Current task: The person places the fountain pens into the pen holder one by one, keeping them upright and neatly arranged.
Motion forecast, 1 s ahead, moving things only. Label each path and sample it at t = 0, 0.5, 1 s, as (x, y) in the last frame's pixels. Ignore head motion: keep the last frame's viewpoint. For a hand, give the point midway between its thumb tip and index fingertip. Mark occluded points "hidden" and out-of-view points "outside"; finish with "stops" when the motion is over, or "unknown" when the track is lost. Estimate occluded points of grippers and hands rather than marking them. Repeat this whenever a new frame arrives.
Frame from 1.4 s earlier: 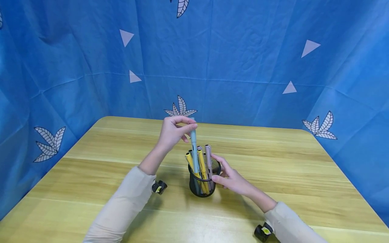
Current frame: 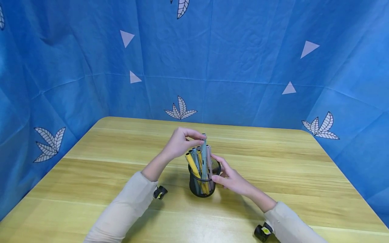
left hand: (206, 140) (206, 148) (205, 151)

